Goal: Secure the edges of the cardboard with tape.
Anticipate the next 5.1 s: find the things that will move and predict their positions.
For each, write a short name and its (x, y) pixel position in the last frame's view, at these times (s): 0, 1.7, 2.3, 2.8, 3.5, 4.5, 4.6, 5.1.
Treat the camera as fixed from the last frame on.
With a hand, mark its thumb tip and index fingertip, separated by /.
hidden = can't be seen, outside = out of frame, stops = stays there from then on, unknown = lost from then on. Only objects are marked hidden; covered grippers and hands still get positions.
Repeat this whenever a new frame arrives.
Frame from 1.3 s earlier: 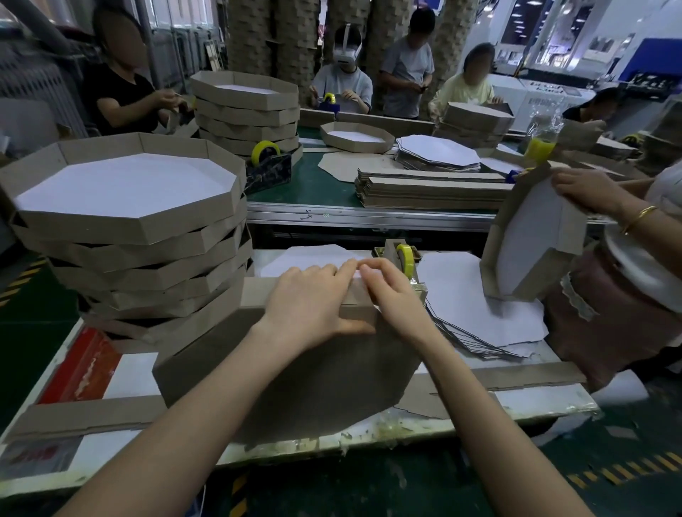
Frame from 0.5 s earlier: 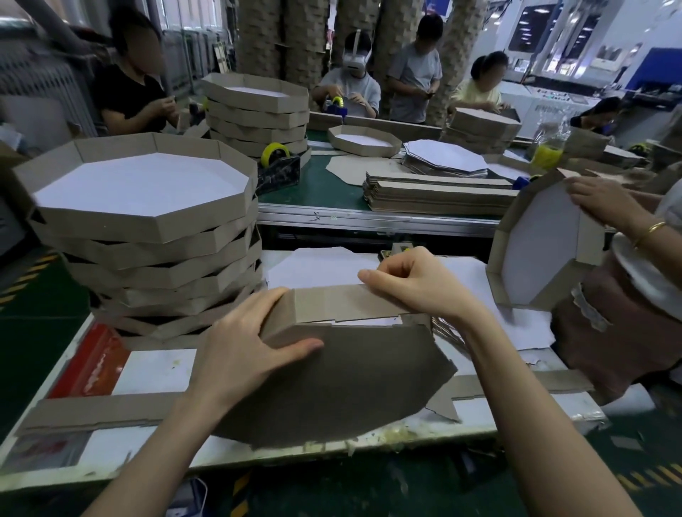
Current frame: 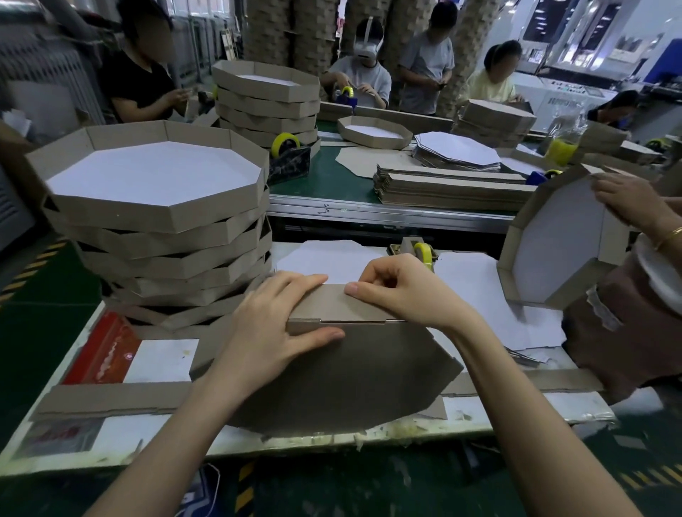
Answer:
octagonal brown cardboard tray: (328, 360) (386, 324) (387, 322) (390, 320) (350, 342) (328, 370) (327, 370) (325, 361)
piece of clear tape: hidden hidden (436, 291) (439, 305) (373, 232) (360, 318) (357, 317) (355, 302)
left hand: (342, 327)/(327, 277) (406, 273)/(408, 261) (415, 270)/(417, 258) (415, 268)/(417, 256) (349, 289)/(358, 271) (339, 305)/(361, 270) (338, 300)/(362, 273) (338, 294)/(348, 265)
right hand: (345, 285)/(362, 300) (428, 285)/(424, 286) (439, 290)/(436, 300) (436, 310)/(435, 315) (390, 240)/(379, 238) (387, 335)/(353, 314) (386, 340)/(351, 320) (395, 324)/(380, 333)

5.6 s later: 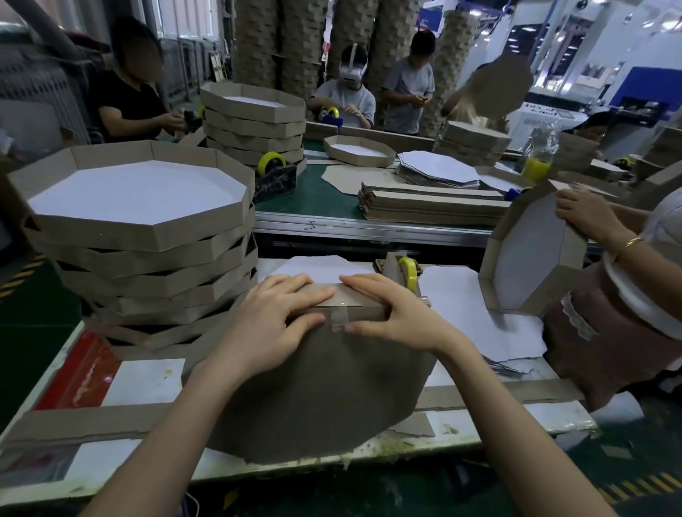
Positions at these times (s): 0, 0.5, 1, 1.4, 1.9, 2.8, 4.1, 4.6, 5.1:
octagonal brown cardboard tray: (314, 373) (314, 376) (312, 375) (313, 376) (336, 367) (305, 384) (351, 345) (362, 331) (365, 336)
left hand: (320, 308)/(334, 283) (355, 285)/(351, 288) (343, 326)/(335, 285) (356, 348)/(339, 295) (353, 356)/(325, 298) (319, 341)/(303, 294) (373, 282)/(374, 272) (385, 272)/(382, 261) (387, 277)/(385, 265)
right hand: (347, 328)/(340, 277) (350, 326)/(343, 288) (346, 328)/(341, 285) (347, 328)/(350, 271) (381, 283)/(392, 323) (323, 311)/(327, 313) (414, 304)/(413, 308) (411, 301)/(412, 300) (421, 314)/(419, 319)

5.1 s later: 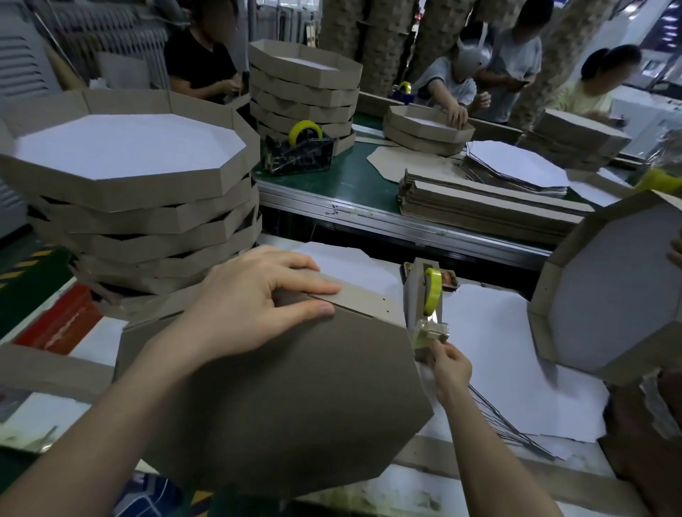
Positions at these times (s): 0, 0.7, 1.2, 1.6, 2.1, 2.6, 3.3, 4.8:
octagonal brown cardboard tray: (277, 386) (252, 401) (182, 429) (151, 450) (136, 460) (161, 454) (163, 449) (169, 444)
piece of clear tape: (434, 337) (403, 276) (280, 254) (231, 349) (228, 365) (246, 376) (241, 370) hidden
left hand: (335, 306)/(347, 285) (288, 319)/(306, 299) (206, 340)/(229, 282) (208, 367)/(214, 272) (182, 364)/(243, 323) (211, 362)/(248, 319) (206, 354)/(236, 328) (263, 436)/(246, 335)
right hand: (432, 345)/(427, 350) (385, 295)/(400, 276) (296, 261)/(277, 257) (270, 367)/(238, 349) (270, 408)/(231, 378) (308, 361)/(268, 381) (269, 369)/(267, 358) (307, 319)/(274, 338)

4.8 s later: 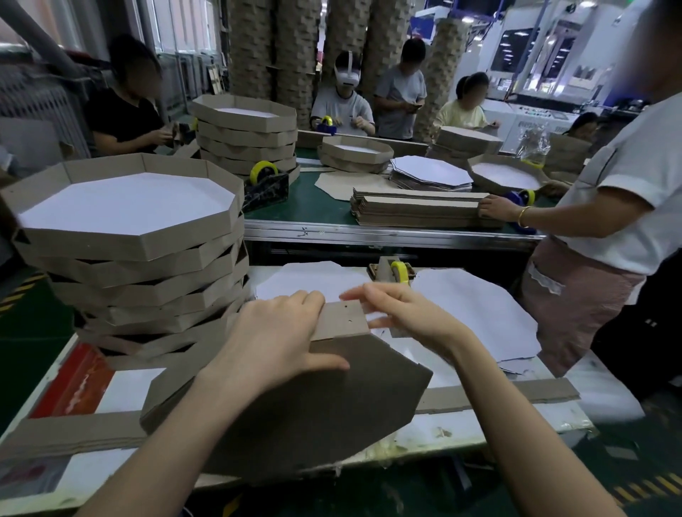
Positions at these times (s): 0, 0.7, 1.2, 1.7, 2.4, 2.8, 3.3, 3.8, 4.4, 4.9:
octagonal brown cardboard tray: (293, 389) (287, 382) (286, 387) (286, 381) (327, 337) (327, 327) (330, 328) (329, 328) (313, 351) (280, 387)
piece of clear tape: hidden hidden hidden hidden hidden hidden (410, 306) (418, 319) (351, 266) (301, 260)
left hand: (355, 361)/(317, 312) (275, 363)/(253, 299) (305, 358)/(295, 304) (311, 346)/(314, 317) (368, 295)/(361, 279) (362, 280)/(355, 267) (364, 280)/(360, 268) (360, 282)/(357, 268) (332, 303)/(334, 288) (292, 318)/(298, 292)
right hand: (360, 287)/(342, 304) (309, 311)/(315, 314) (304, 311)/(314, 317) (317, 290)/(322, 319) (406, 304)/(412, 307) (405, 301)/(404, 303) (409, 312)/(406, 321) (417, 325)/(418, 329) (349, 267)/(347, 257) (326, 277)/(304, 264)

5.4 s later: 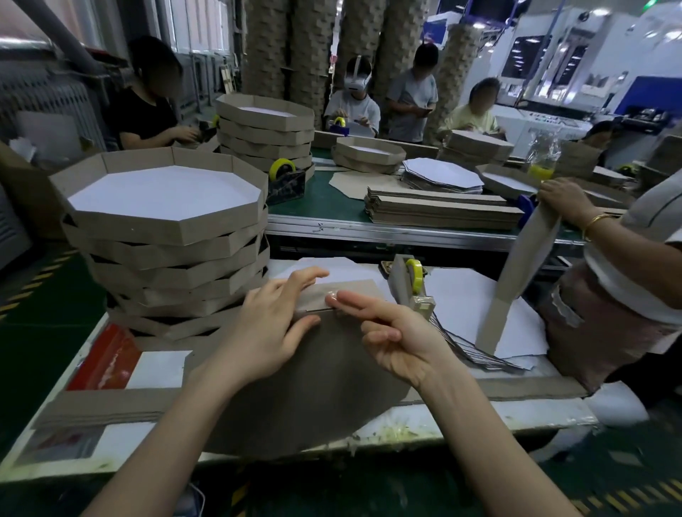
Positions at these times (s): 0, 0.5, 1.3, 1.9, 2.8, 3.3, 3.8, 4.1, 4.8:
octagonal brown cardboard tray: (303, 371) (298, 370) (300, 365) (302, 362) (302, 362) (311, 359) (309, 364) (310, 362) (327, 359)
piece of clear tape: (331, 298) (333, 317) (325, 291) (334, 291) (331, 305) hidden hidden hidden hidden
left hand: (316, 315)/(324, 271) (314, 310)/(331, 282) (314, 301)/(316, 270) (317, 304)/(327, 277) (319, 296)/(340, 280) (352, 297)/(341, 283) (342, 321)/(327, 269) (341, 324)/(328, 268) (384, 316)/(351, 275)
right hand: (352, 315)/(334, 298) (353, 329)/(335, 319) (359, 310)/(353, 290) (348, 286)/(345, 286) (339, 302)/(347, 309) (379, 292)/(375, 306) (330, 310)/(335, 275) (345, 299)/(333, 282) (374, 273)/(391, 302)

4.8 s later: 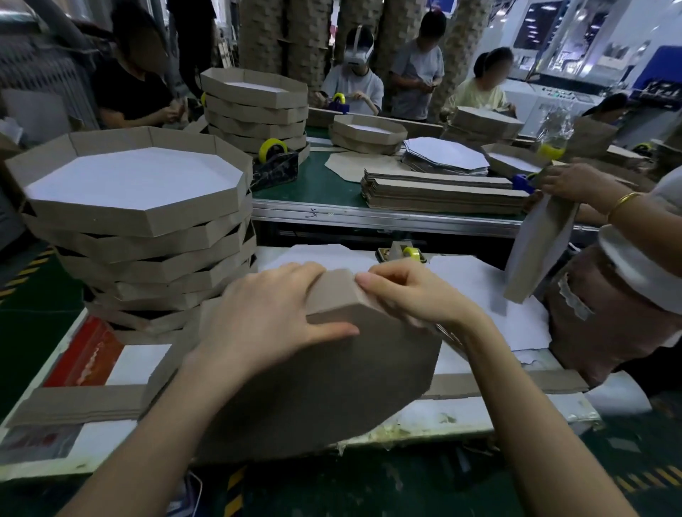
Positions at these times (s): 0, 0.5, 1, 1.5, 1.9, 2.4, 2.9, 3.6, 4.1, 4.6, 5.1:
octagonal brown cardboard tray: (298, 371) (298, 358) (300, 365) (305, 365) (318, 354) (350, 320) (352, 306) (352, 312) (340, 320) (313, 351) (300, 372)
piece of clear tape: hidden hidden hidden hidden hidden hidden hidden (426, 300) (397, 275) (345, 229) (352, 305)
left hand: (362, 325)/(330, 274) (300, 333)/(280, 273) (310, 338)/(291, 281) (317, 330)/(317, 291) (343, 307)/(345, 289) (369, 272)/(368, 255) (368, 261)/(365, 246) (363, 264)/(364, 249) (344, 271)/(345, 256) (324, 294)/(321, 276) (326, 311)/(326, 264)
right hand: (355, 272)/(375, 305) (323, 288)/(328, 293) (310, 294)/(313, 295) (321, 292)/(326, 304) (415, 250)/(407, 257) (415, 290)/(417, 291) (412, 281)/(412, 283) (426, 307)/(426, 315) (394, 280)/(391, 284) (359, 233)/(343, 231) (381, 312)/(359, 302)

